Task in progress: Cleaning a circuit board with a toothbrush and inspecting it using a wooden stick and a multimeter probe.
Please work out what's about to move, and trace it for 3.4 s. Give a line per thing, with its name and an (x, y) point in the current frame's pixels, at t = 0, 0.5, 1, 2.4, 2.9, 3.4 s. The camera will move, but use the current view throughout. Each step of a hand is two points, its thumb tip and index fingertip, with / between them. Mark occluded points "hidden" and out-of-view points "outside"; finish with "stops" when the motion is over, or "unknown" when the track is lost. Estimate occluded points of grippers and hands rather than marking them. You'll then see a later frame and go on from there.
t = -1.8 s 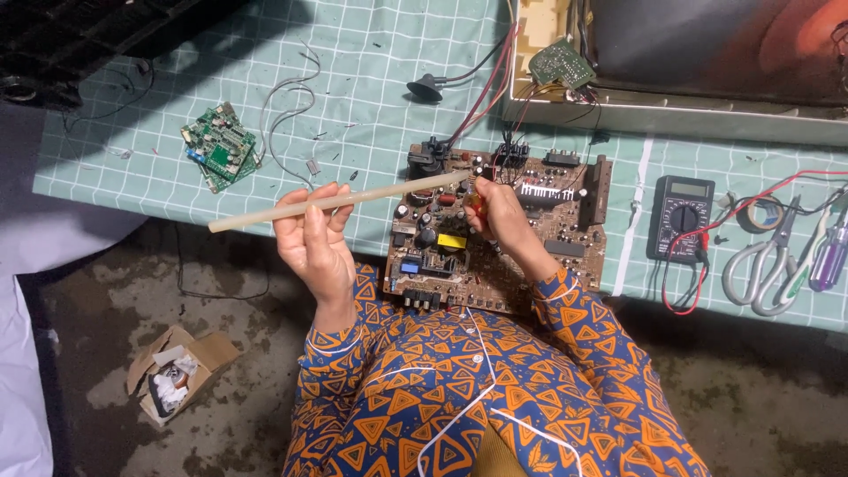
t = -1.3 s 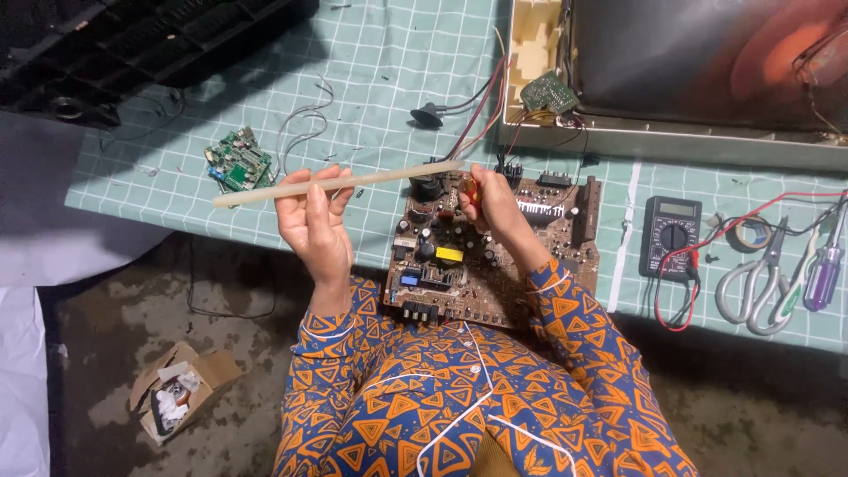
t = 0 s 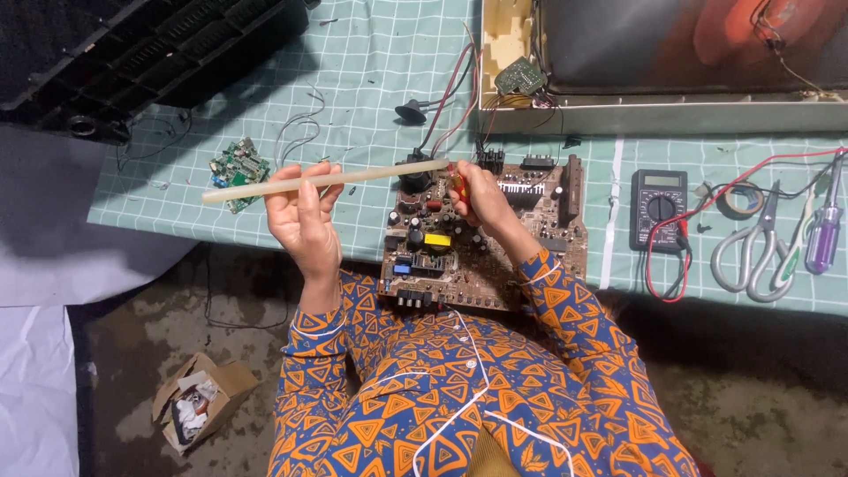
long translucent glue stick: (326, 180) (322, 184) (307, 189) (314, 187) stops
small orange-red lighter: (460, 184) (467, 190) (442, 188) stops
left hand: (305, 184)/(295, 170) (301, 186)/(293, 174) (281, 191)/(275, 183) (287, 189)/(281, 179) stops
right hand: (460, 161)/(452, 202) (479, 162)/(459, 210) (442, 162)/(441, 207) (443, 167)/(441, 206) stops

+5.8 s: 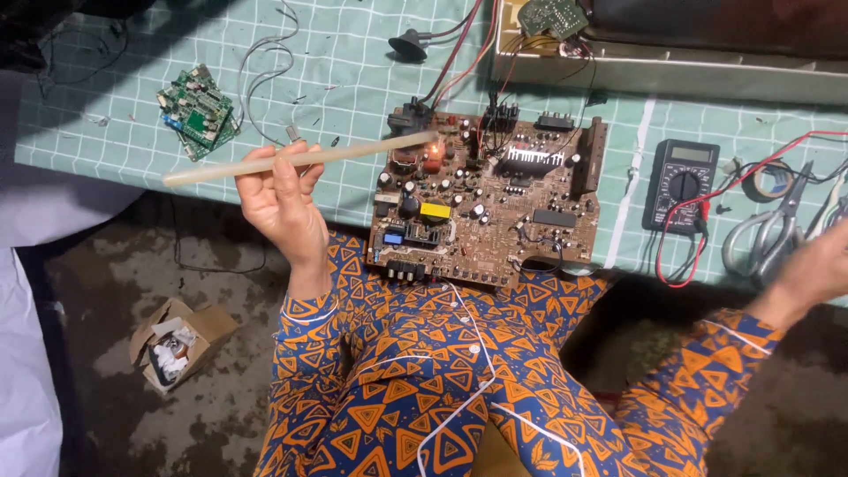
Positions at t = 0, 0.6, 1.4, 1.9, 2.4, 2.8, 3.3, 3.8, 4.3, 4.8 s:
long translucent glue stick: (299, 159) (318, 163) (345, 167) (344, 167) (333, 176) (321, 187) (345, 234) (471, 235) (514, 231) (536, 221)
left hand: (279, 162)/(271, 151) (285, 163)/(290, 160) (311, 165)/(313, 169) (310, 165)/(316, 171) (303, 174)/(306, 179) (297, 185)/(295, 192) (350, 235)/(327, 243) (496, 257)/(499, 256) (537, 250)/(557, 253) (465, 248)/(464, 236)
right hand: outside/(827, 242) (695, 198)/(692, 188) (667, 207)/(662, 201) (648, 214)/(645, 205) (632, 219)/(629, 213) (613, 232)/(606, 227) (583, 258)/(577, 253) (494, 325)/(509, 297) (530, 292)/(534, 274) (568, 280)/(566, 263)

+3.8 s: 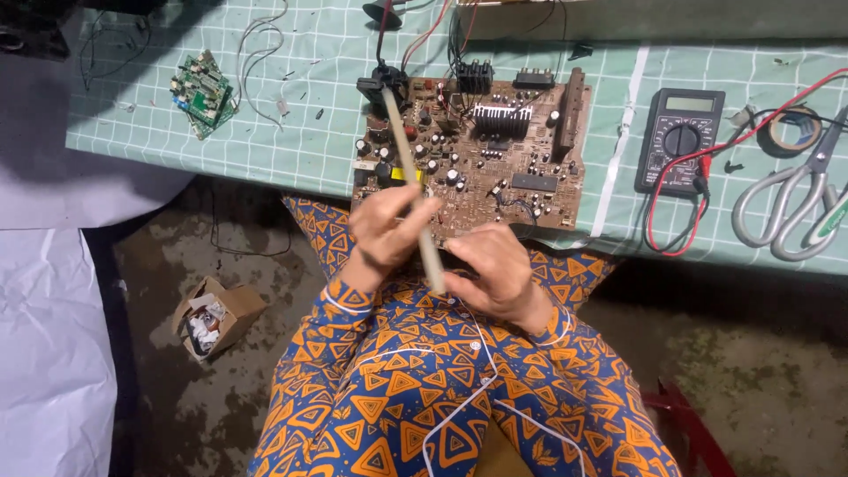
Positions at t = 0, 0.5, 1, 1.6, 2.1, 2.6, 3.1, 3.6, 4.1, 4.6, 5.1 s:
long translucent glue stick: (411, 183) (458, 178) (484, 169) (507, 154) (549, 159) (568, 160) (555, 159) (545, 177) (542, 178) (551, 170) (521, 178)
left hand: (440, 206)/(440, 204) (488, 201)/(500, 200) (427, 207)/(423, 192) (326, 206)/(318, 191) (381, 298)/(393, 229) (375, 335)/(426, 300) (354, 278)/(394, 235) (292, 160)/(274, 87) (235, 187)/(237, 137) (348, 285)/(381, 241) (299, 141)/(270, 77)
right hand: (435, 275)/(445, 244) (477, 244)/(480, 224) (517, 231)/(517, 214) (549, 224)/(549, 205) (583, 255)/(600, 225) (598, 255)/(620, 228) (588, 257)/(610, 226) (582, 268)/(601, 238) (583, 261)/(599, 232) (592, 253)/(612, 225) (569, 248)/(585, 221)

